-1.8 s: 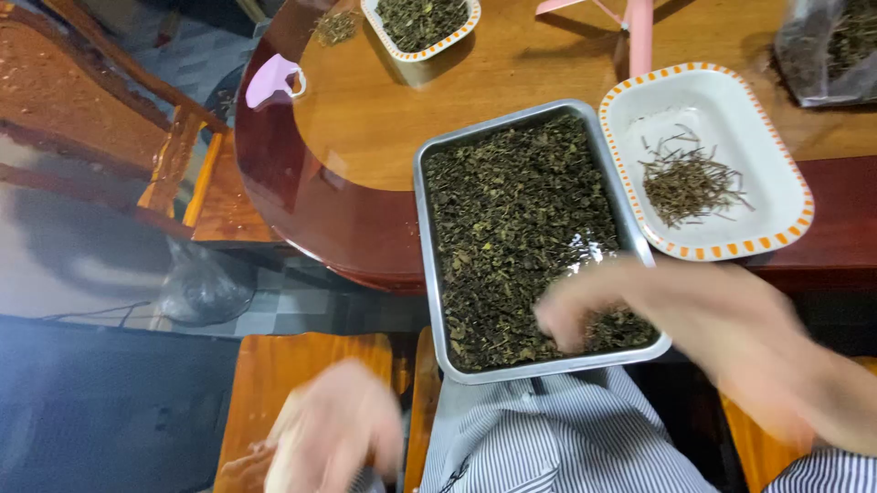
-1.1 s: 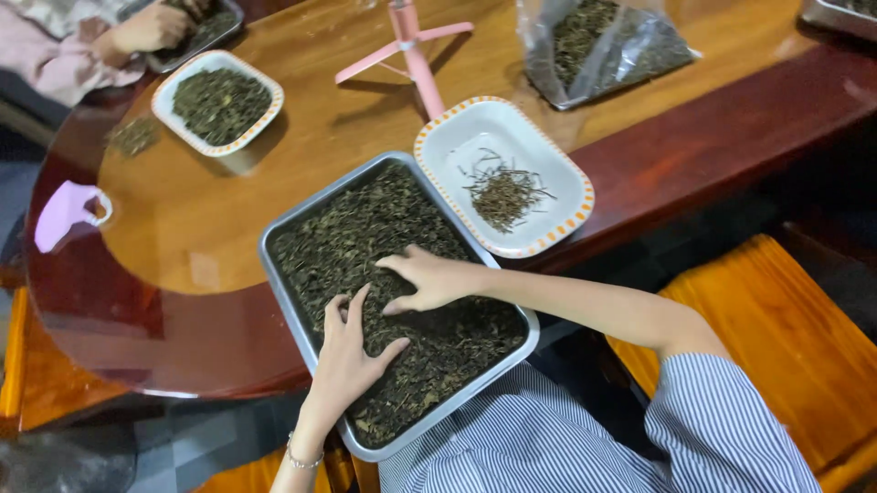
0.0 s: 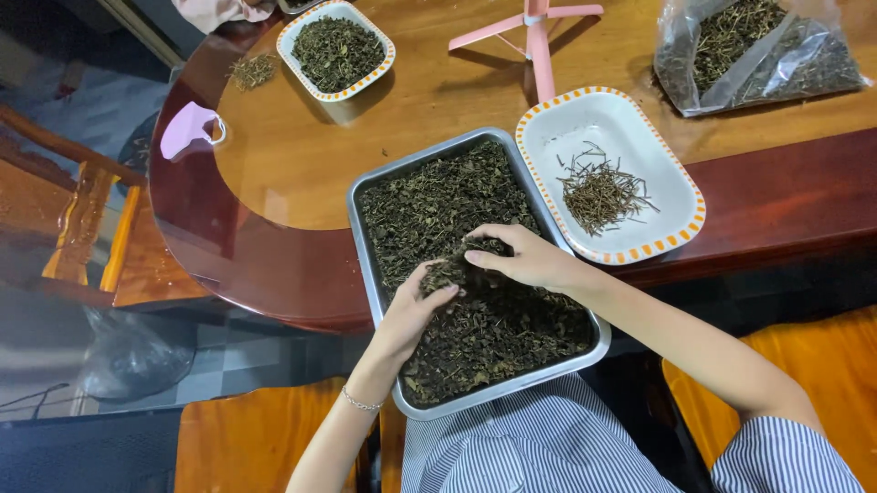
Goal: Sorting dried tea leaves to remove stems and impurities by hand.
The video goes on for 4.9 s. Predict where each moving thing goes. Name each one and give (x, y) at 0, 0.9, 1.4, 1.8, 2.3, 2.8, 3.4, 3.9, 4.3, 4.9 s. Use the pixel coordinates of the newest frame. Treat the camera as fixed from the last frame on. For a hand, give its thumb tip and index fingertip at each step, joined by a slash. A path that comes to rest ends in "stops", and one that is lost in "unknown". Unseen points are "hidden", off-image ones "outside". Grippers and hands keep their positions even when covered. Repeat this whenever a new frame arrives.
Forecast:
handful of dried tea leaves: (460, 267) (435, 277) (441, 275) (447, 283) (450, 301) (440, 297) (438, 296) (435, 294) (435, 285) (434, 264)
left hand: (458, 285)/(452, 260) (424, 251)/(448, 251) (436, 244)/(455, 247) (444, 251)/(459, 255) (454, 267)/(470, 272) (448, 258)/(459, 266) (446, 257)/(462, 257) (442, 261)/(463, 261) (437, 255)/(461, 254) (424, 237)/(455, 224)
right hand: (470, 252)/(466, 242) (466, 264)/(463, 264) (478, 258)/(471, 257) (471, 275)/(466, 261) (456, 284)/(456, 268) (444, 299)/(445, 288) (445, 284)/(444, 281) (443, 306)/(446, 294) (448, 280)/(445, 277) (463, 245)/(458, 237)

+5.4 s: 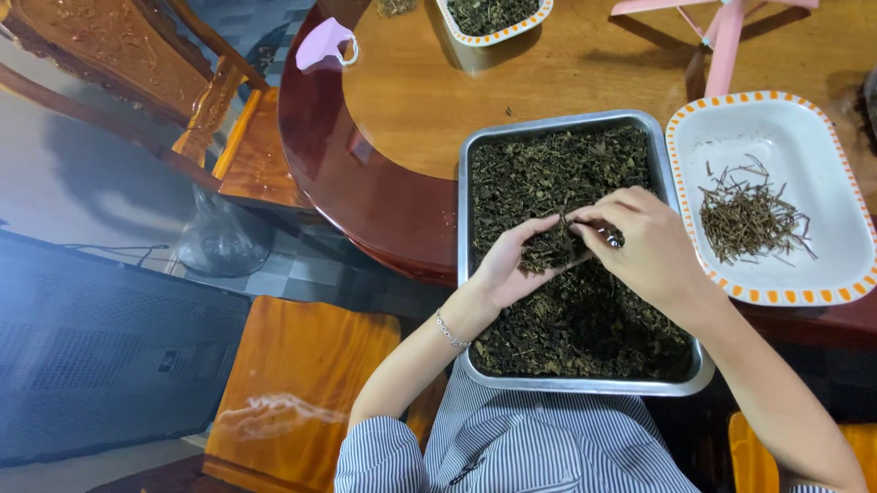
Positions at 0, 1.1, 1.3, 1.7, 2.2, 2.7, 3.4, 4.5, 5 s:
left hand: (551, 219)/(580, 215) (547, 205)/(582, 194) (550, 207)/(584, 193) (551, 208)/(582, 195) (553, 210)/(579, 198) (556, 219)/(586, 205) (561, 221)/(597, 213) (560, 225)/(594, 216) (577, 235)/(598, 224)
right hand: (580, 223)/(580, 220) (719, 196)/(718, 186) (617, 226)/(612, 218) (553, 249)/(548, 244) (560, 246)/(560, 245) (565, 252)/(567, 245) (709, 229)/(723, 210) (594, 245)/(589, 241) (599, 235)/(602, 226)

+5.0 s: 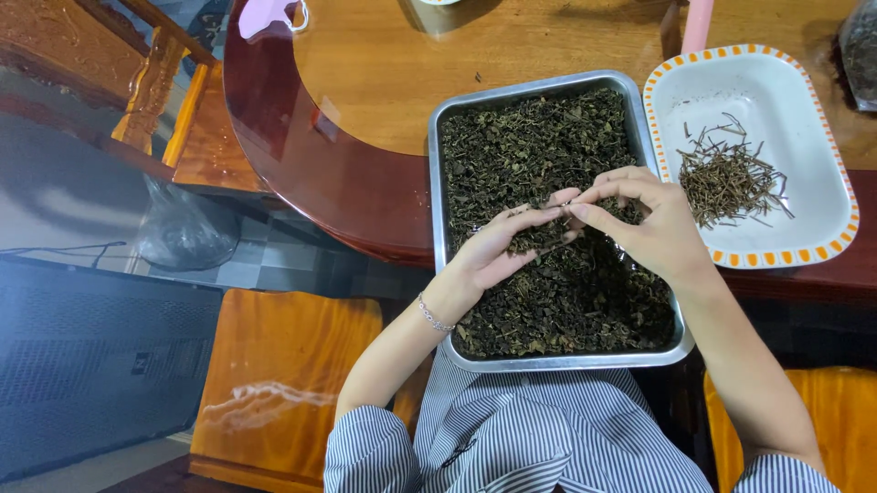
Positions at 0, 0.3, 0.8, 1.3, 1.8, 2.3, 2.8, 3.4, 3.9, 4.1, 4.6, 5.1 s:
handful of dried tea leaves: (540, 236) (540, 239) (537, 224) (527, 233) (525, 235) (535, 234) (537, 230) (530, 221) (528, 221) (528, 222) (533, 226) (538, 227)
left hand: (555, 210)/(577, 197) (554, 208)/(576, 205) (535, 188)/(579, 187) (530, 194)/(560, 200) (535, 198)/(560, 201) (548, 197)/(574, 193) (553, 204)/(577, 193) (526, 184)/(569, 168) (529, 187)/(570, 170) (529, 190)/(568, 172) (534, 191)/(575, 177) (530, 196)/(580, 178)
right hand: (579, 209)/(582, 200) (578, 203)/(582, 192) (696, 162)/(692, 161) (544, 227)/(542, 220) (541, 229)/(542, 227) (557, 218)/(556, 209) (571, 218)/(571, 214) (719, 163)/(730, 152) (564, 231)/(560, 218) (562, 225)/(558, 219) (574, 226)/(574, 223) (692, 180)/(699, 175)

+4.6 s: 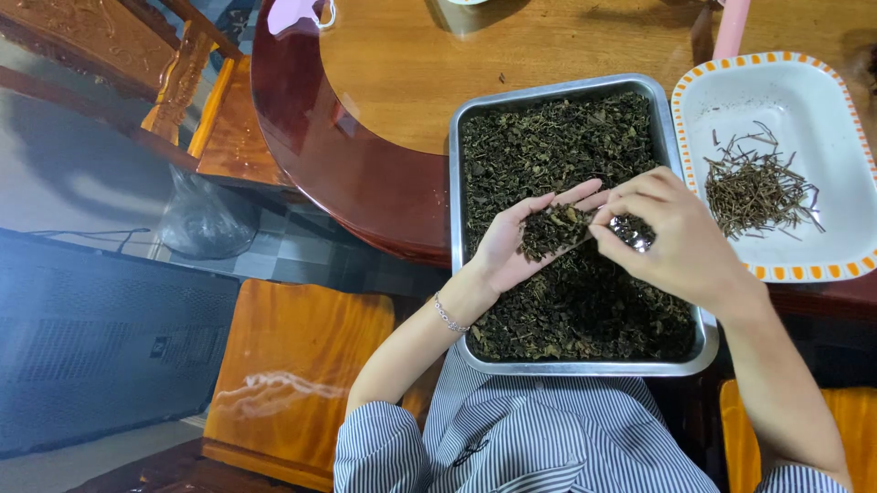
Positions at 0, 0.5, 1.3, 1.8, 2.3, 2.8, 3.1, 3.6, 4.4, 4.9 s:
handful of dried tea leaves: (552, 230) (558, 231) (562, 236) (561, 237) (559, 236) (548, 239) (555, 237) (549, 237) (543, 238) (543, 249)
left hand: (555, 195)/(597, 182) (552, 200)/(603, 183) (556, 201)/(606, 191) (557, 202)/(607, 189) (554, 203)/(605, 187) (542, 194)/(596, 188) (539, 184)/(592, 189) (530, 178)/(592, 188) (510, 171)/(589, 174) (546, 185)/(606, 197)
right hand: (595, 232)/(596, 228) (719, 190)/(727, 185) (604, 214)/(606, 208) (732, 192)/(735, 190) (744, 195)/(755, 194) (570, 238)/(562, 229) (584, 215)/(581, 208) (555, 253)/(552, 247) (551, 254)/(551, 252) (550, 263)/(561, 257)

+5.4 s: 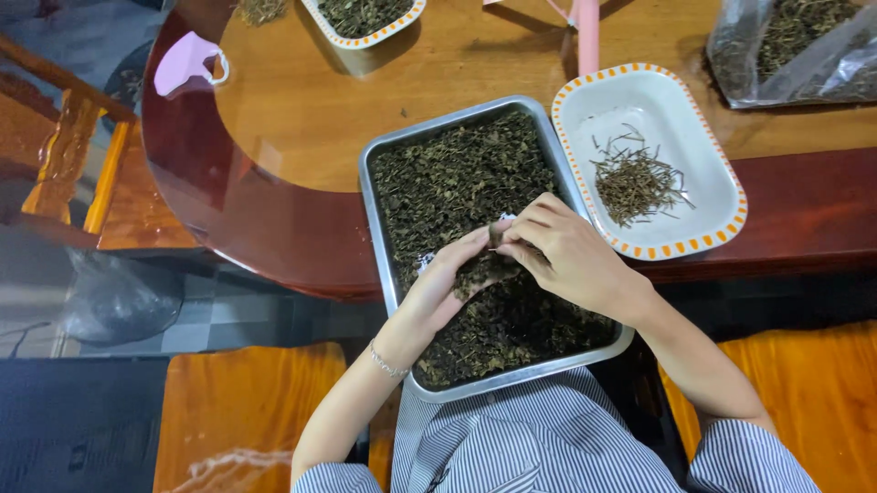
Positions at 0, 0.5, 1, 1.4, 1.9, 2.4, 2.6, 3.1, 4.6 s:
clump of dried tea leaves: hidden hidden hidden hidden (493, 268) (489, 246) (489, 244) (485, 244) (509, 242)
left hand: (487, 237)/(511, 222) (503, 265)/(516, 252) (478, 311)/(480, 245) (480, 328)/(473, 243) (486, 304)/(484, 234) (483, 279)/(479, 222) (484, 272)/(479, 222) (474, 243)/(478, 226) (486, 241)/(485, 238)
right hand: (504, 245)/(512, 247) (527, 241)/(539, 245) (649, 173)/(658, 183) (556, 273)/(545, 227) (495, 312)/(492, 235) (491, 278)/(486, 222) (497, 272)/(490, 219) (504, 236)/(489, 215) (511, 211)/(494, 220)

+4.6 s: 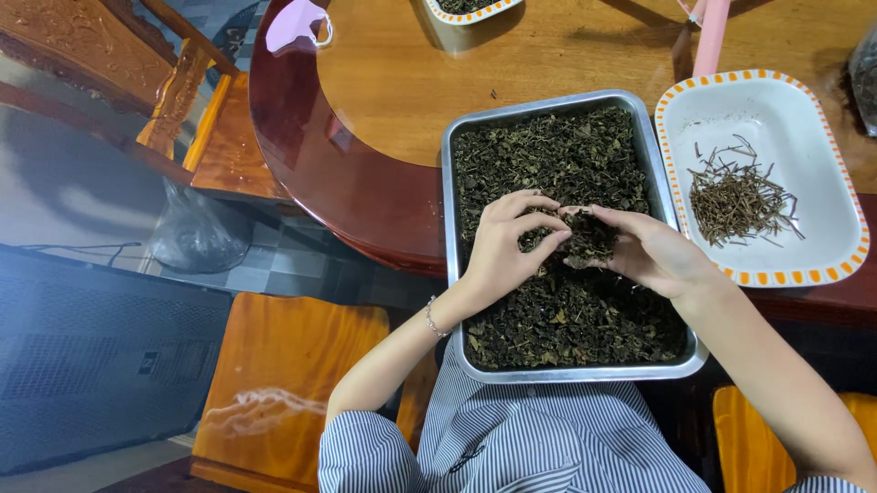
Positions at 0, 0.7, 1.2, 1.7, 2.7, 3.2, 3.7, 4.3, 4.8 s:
left hand: (564, 233)/(564, 230) (563, 238)/(560, 235) (548, 240)/(546, 235) (550, 252)/(552, 245) (552, 250)/(555, 247) (555, 248)/(559, 243) stops
right hand: (596, 207)/(574, 214) (590, 212)/(561, 215) (576, 240)/(562, 221) (569, 250)/(563, 220) (576, 248)/(576, 243) (584, 238)/(595, 237) (568, 242)/(567, 234) (575, 241)/(573, 240) (579, 236)/(576, 241)

